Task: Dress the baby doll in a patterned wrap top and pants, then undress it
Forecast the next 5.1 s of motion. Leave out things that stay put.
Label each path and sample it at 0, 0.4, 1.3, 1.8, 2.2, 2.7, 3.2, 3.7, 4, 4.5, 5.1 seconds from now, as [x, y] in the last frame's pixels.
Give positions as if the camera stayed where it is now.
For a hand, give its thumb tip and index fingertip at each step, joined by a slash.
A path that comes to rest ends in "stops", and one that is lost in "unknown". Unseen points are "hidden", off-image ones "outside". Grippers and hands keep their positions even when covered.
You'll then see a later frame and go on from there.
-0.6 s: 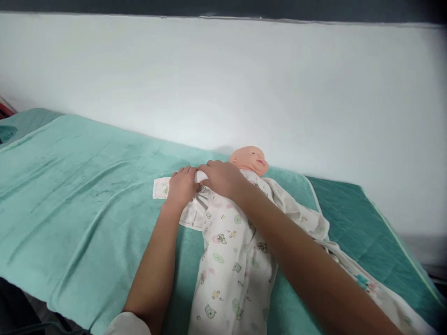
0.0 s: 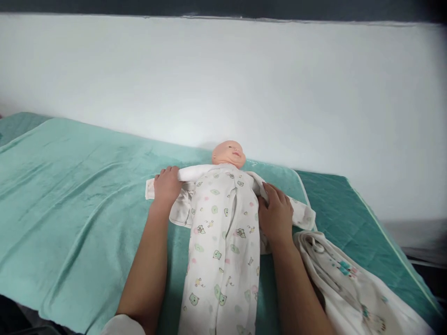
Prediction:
baby doll: [225, 200] [224, 200] [215, 191] [210, 187] [211, 183] [204, 187] [210, 188] [218, 194] stops
pastel animal-print wrap top: [183, 208] [266, 224] [267, 226] [264, 222] [264, 219] [260, 216] [266, 220] stops
pastel animal-print pants: [223, 253] [223, 253] [223, 253] [223, 253] [223, 253] [223, 253] [223, 253] [217, 256] [216, 261] [216, 269] [212, 274]
left hand: [180, 179]/[178, 175] [183, 181]/[190, 165] [261, 191]/[260, 188] [254, 191]/[256, 189] [253, 183]/[258, 180] [244, 174]/[254, 173] [257, 188]/[256, 181] [215, 178]/[211, 171] [221, 184]/[214, 183] [227, 187]/[215, 192] [215, 182]/[207, 190]
right hand: [262, 198]/[260, 184] [272, 194]/[271, 185] [273, 190]/[266, 186] [277, 191]/[270, 188] [283, 191]/[276, 190] [285, 192]/[281, 187] [308, 195]/[308, 181] [235, 191]/[235, 178] [229, 197]/[233, 179] [225, 200]/[232, 196] [242, 230]/[251, 242]

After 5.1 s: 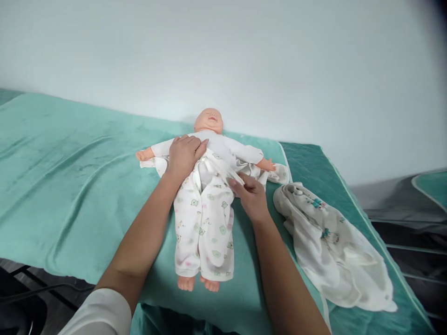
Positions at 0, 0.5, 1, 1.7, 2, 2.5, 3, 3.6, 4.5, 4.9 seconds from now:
pastel animal-print pants: [205, 219] [208, 229] [206, 232] [208, 219] [208, 222] [207, 228] [204, 236] [203, 270] hidden hidden
left hand: [207, 141]/[199, 153] [193, 181]/[185, 195] [191, 184]/[185, 185] [191, 175]/[188, 168] [190, 186]/[187, 187] [196, 213]/[187, 204] [192, 217]/[187, 213] [187, 285]/[176, 282] unknown
right hand: [231, 179]/[238, 191] [227, 176]/[239, 189] [225, 196]/[236, 210] [225, 197]/[228, 194] [230, 195]/[229, 195] [230, 210]/[229, 211] [202, 275]/[219, 233] [212, 284]/[220, 261] unknown

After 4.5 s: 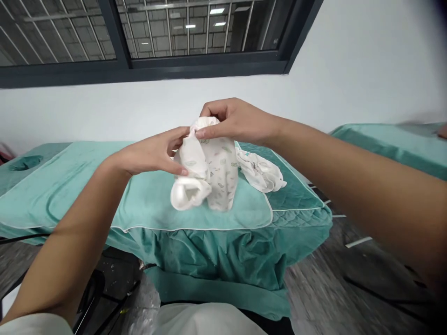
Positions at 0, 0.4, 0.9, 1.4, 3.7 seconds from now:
baby doll: [197, 143] [197, 143] [197, 143] [197, 143] [143, 149]
pastel animal-print pants: [207, 167] [208, 181] [196, 180] [189, 163] [169, 179]
left hand: [188, 154]/[190, 136] [204, 158]/[195, 157] [183, 140]/[179, 145] [187, 162]/[183, 155] [137, 153]/[140, 157]
right hand: [197, 122]/[206, 128] [210, 152]/[217, 152] [204, 154]/[206, 161] [197, 151]/[201, 155] unknown

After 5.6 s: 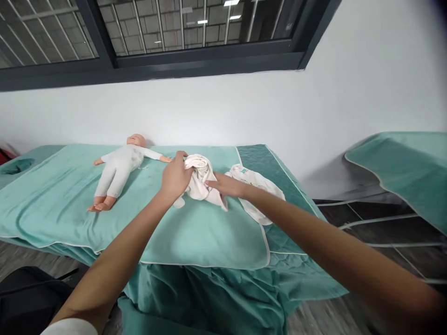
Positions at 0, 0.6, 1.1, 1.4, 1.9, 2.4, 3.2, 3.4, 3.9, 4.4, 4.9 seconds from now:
pastel animal-print wrap top: [201, 173] [177, 184] [137, 209] [37, 267] [1, 319] [7, 316] [17, 312] stops
pastel animal-print pants: [194, 186] [176, 199] [144, 219] [58, 271] [11, 333] stops
white wrap top with teal print: [264, 193] [264, 193] [264, 193] [264, 193] [264, 193] [264, 193] [254, 201] [226, 193] [199, 194] [194, 188] [199, 197]
white pants with teal print: [242, 173] [242, 173] [242, 173] [242, 173] [242, 173] [242, 173] [244, 177] [218, 174] [202, 173] [222, 168] [199, 173]
left hand: [191, 166]/[188, 157] [180, 185]/[173, 173] [127, 211]/[121, 200] [31, 267]/[6, 264] [7, 308]/outside unknown

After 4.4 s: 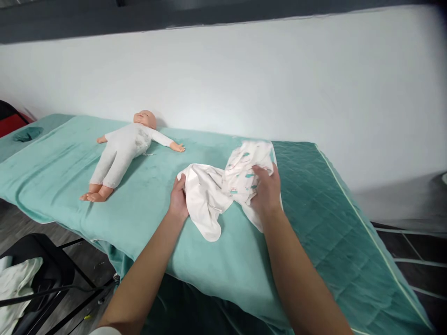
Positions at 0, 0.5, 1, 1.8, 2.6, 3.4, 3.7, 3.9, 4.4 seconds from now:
white wrap top with teal print: [206, 197] [211, 214] [215, 198] [211, 228] [222, 212] [207, 211] [209, 209] stops
white pants with teal print: [250, 174] [215, 177] [314, 195] [315, 232] stops
left hand: [187, 174]/[187, 175] [215, 189]/[213, 182] [194, 177]/[198, 175] [231, 210]/[222, 203] [188, 167]/[172, 187] [196, 190]/[198, 185] [202, 206]/[208, 198] [200, 202]/[202, 191] [198, 187]/[192, 173]
right hand: [252, 166]/[253, 164] [210, 189]/[220, 170] [301, 189]/[318, 181] [228, 205]/[219, 185] [330, 184]/[300, 171] [220, 197]/[215, 184] [214, 189]/[223, 180] [214, 187]/[226, 177] [215, 185]/[224, 171]

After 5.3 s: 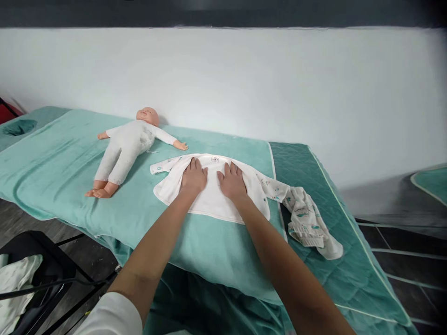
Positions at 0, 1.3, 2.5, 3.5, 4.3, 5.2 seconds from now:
left hand: [205, 168]/[198, 159] [205, 211]/[203, 212] [161, 163]/[157, 155] [163, 186]/[163, 183] stops
right hand: [220, 172]/[227, 164] [220, 213]/[226, 222] [183, 175]/[189, 165] [186, 228]/[178, 214] [275, 187]/[282, 185] [287, 177]/[288, 174]

